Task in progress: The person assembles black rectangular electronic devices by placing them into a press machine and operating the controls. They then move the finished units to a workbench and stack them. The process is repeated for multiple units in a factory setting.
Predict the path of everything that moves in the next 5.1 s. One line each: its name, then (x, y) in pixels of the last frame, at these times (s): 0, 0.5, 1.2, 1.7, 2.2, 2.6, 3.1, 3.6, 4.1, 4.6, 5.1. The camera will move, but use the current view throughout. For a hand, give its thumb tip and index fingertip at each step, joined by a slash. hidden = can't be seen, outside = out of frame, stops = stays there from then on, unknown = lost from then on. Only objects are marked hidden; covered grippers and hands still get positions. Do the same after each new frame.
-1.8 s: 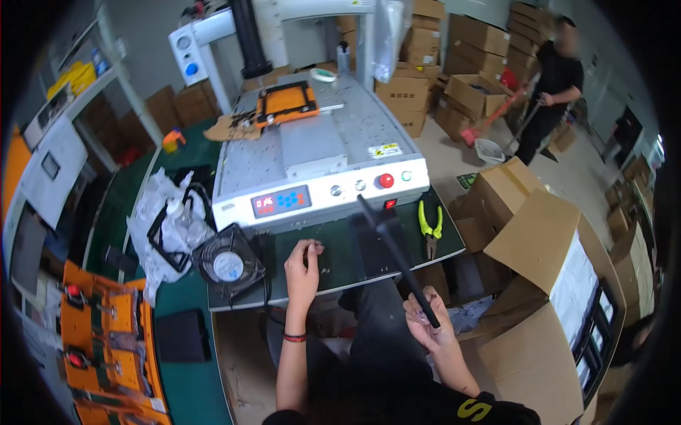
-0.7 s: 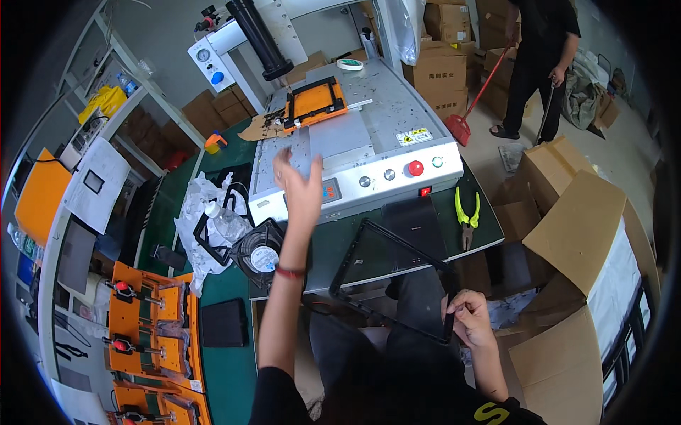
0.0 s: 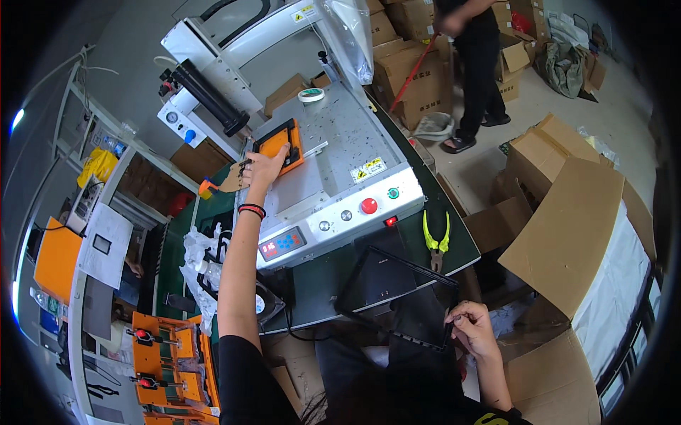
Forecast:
black rectangular plastic frame: (398, 297) (396, 299) (302, 185) (279, 170) (277, 160) stops
black rectangular plastic frame: (277, 149) (275, 147) (144, 314) (183, 368) (212, 330) (325, 327) (324, 383) (311, 372) (282, 350) (301, 327) (298, 337)
black tablet back panel: (385, 271) (385, 271) (385, 271) (385, 271) (385, 271) (385, 271) (385, 271) (390, 270) (386, 264) (363, 263) (309, 334)
left hand: (289, 146)/(243, 155) (294, 145)/(245, 148) (201, 314)/(132, 323) (222, 385)/(182, 380) (255, 379)/(214, 347) (351, 365)/(290, 320) (314, 392)/(376, 370) (314, 365)/(336, 344) (256, 366)/(301, 315) (280, 342)/(313, 292) (276, 362)/(312, 296)
right hand: (454, 319)/(448, 319) (452, 318)/(446, 317) (330, 231)/(324, 222) (273, 192)/(280, 190) (397, 220)/(399, 192) (341, 325)/(332, 244) (341, 352)/(289, 343) (385, 312)/(400, 285) (392, 287)/(409, 257) (359, 302)/(358, 268) (323, 378)/(310, 342)

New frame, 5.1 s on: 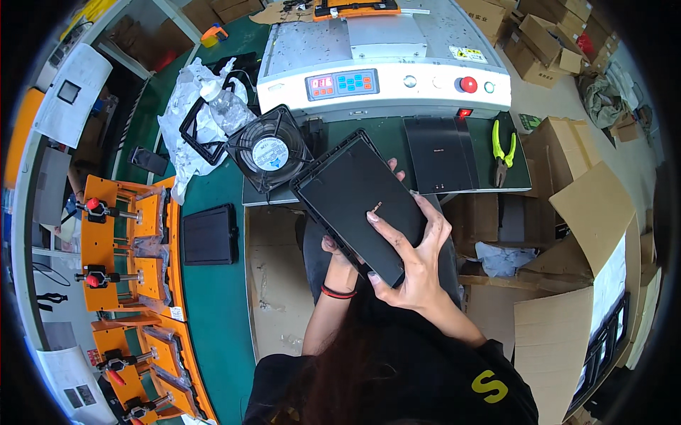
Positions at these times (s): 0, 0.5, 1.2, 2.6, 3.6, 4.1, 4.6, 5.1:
black rectangular plastic frame: (359, 208) (356, 210) (305, 221) (184, 355) (197, 400) (196, 397) stops
black tablet back panel: (363, 207) (359, 209) (297, 222) (175, 370) (190, 407) (190, 404) stops
left hand: (320, 244)/(370, 159) (327, 227)/(376, 163) (285, 235)/(282, 216) (182, 424)/outside outside (201, 423)/(204, 416) outside/(197, 415) (184, 419)/(183, 417)
right hand: (369, 274)/(373, 218) (360, 272)/(366, 216) (344, 232)/(336, 206) (210, 349)/(213, 345) (203, 402)/(208, 402) (204, 401)/(209, 402) (201, 401)/(210, 404) (195, 401)/(203, 404)

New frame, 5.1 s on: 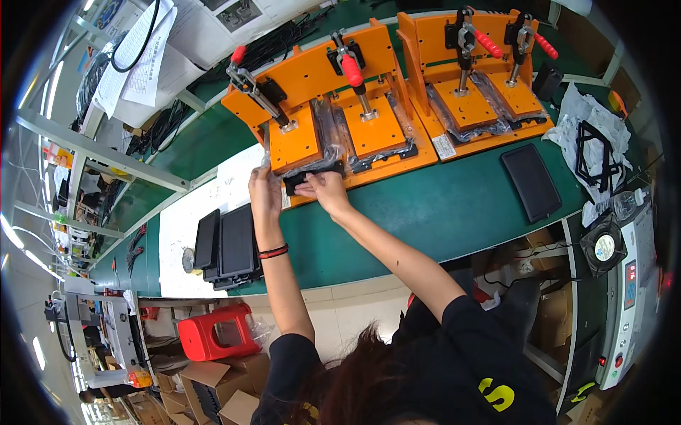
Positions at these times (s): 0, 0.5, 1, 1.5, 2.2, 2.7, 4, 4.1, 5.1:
assembled black tablet shell: (313, 180) (307, 182) (353, 225) (418, 226) (537, 190) (532, 178) (535, 185) stops
red-handled toggle clamp lever: (238, 55) (238, 55) (238, 55) (262, 88) (267, 109) (267, 109) hidden hidden hidden
left hand: (264, 162)/(266, 159) (245, 137)/(264, 126) (200, 111)/(205, 117) (288, 83)/(281, 87) (527, 140)/(516, 140) (525, 135)/(511, 140) (528, 220)/(509, 189) (540, 239)/(523, 201) (603, 284)/(606, 281)
right hand: (304, 174)/(300, 182) (298, 181)/(295, 189) (373, 265)/(367, 264) (430, 271)/(426, 271) (539, 236)/(533, 237) (541, 210)/(545, 213) (570, 200)/(568, 194) (578, 219)/(578, 209) outside

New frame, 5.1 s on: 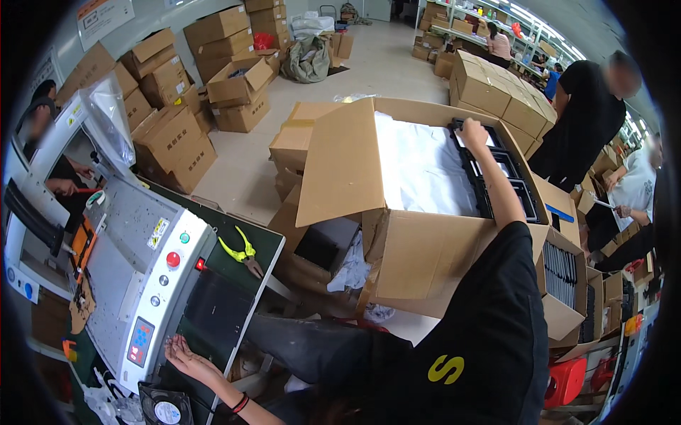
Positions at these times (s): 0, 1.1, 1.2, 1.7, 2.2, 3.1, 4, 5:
black rectangular plastic frame: (479, 138) (161, 369) (177, 347) (192, 336) stops
left hand: (174, 345)/(170, 337) (171, 364)/(169, 340) (170, 372)/(163, 342) (167, 365)/(164, 341) stops
right hand: (460, 129)/(469, 127) (173, 337)/(173, 333) (194, 325)/(195, 323) (220, 322)/(214, 322) (219, 320)/(214, 320) unknown

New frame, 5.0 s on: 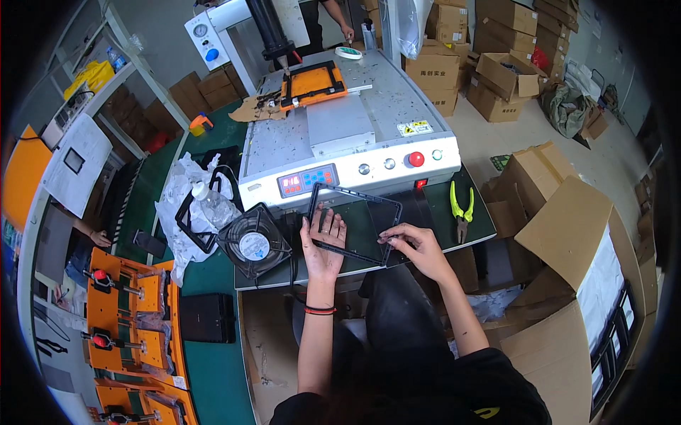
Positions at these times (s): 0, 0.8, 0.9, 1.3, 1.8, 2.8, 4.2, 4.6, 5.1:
black rectangular plastic frame: (313, 83) (313, 83) (313, 83) (317, 86) (312, 89) (199, 333) (423, 315) (406, 332) (295, 314)
black rectangular plastic frame: (354, 224) (429, 190) (430, 193) (444, 203) (439, 213) (318, 105) (313, 91) stops
black tablet back panel: (406, 212) (406, 212) (406, 212) (406, 212) (406, 212) (406, 212) (406, 212) (406, 212) (396, 223)
left hand: (303, 219)/(321, 205) (307, 122)/(271, 116) (309, 91)/(262, 95) (332, 90)/(274, 77) (327, 91)/(273, 77) (200, 330)/(189, 309) (415, 361)/(352, 305) (354, 338)/(386, 307) (269, 341)/(302, 279)
right hand: (392, 241)/(385, 234) (468, 231)/(465, 231) (469, 234)/(466, 234) (474, 240)/(473, 240) (472, 250)/(470, 251) (315, 120)/(316, 117) (480, 309)/(426, 240) (436, 312)/(376, 267) (394, 252)/(431, 200)

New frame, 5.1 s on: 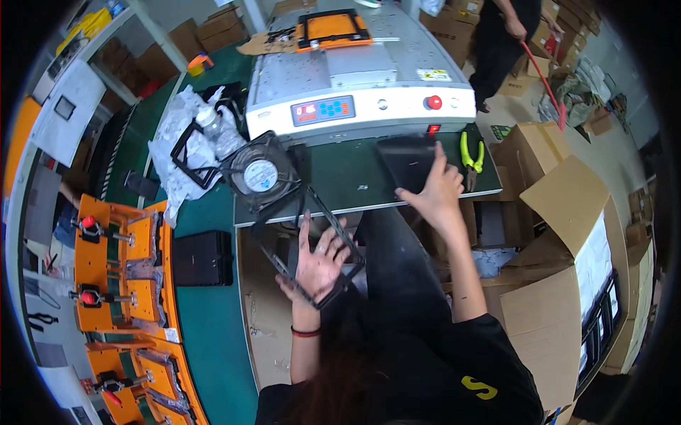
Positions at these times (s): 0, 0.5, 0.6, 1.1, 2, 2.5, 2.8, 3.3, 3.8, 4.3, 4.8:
black rectangular plastic frame: (308, 246) (314, 230) (311, 232) (312, 236) (334, 241) (324, 232) (314, 225) (207, 254) (192, 228) (169, 231) (158, 238)
black tablet back panel: (410, 164) (321, 227) (319, 225) (315, 232) (335, 240) (325, 232) (316, 224) (212, 252) (197, 227) (172, 230) (160, 238)
red-handled toggle clamp lever: (87, 222) (87, 222) (87, 222) (87, 222) (87, 222) (87, 222) (87, 222) (87, 222) (82, 206) (54, 205) (63, 219)
left hand: (277, 277)/(311, 212) (288, 282)/(306, 208) (286, 290)/(306, 211) (289, 297)/(312, 217) (311, 266)/(327, 218) (310, 242)/(289, 222) (294, 235)/(272, 216) (195, 273)/(193, 258) (90, 190)/(75, 180) (52, 188)/(47, 203) (148, 274)/(134, 267)
right hand: (405, 193)/(446, 146) (342, 280)/(360, 189) (338, 278)/(358, 187) (337, 283)/(355, 196) (364, 230)/(371, 199) (363, 231)/(358, 216) (349, 219)/(345, 203) (256, 277)/(230, 265) (221, 226)/(213, 222) (184, 226)/(181, 228) (162, 234)/(160, 238)

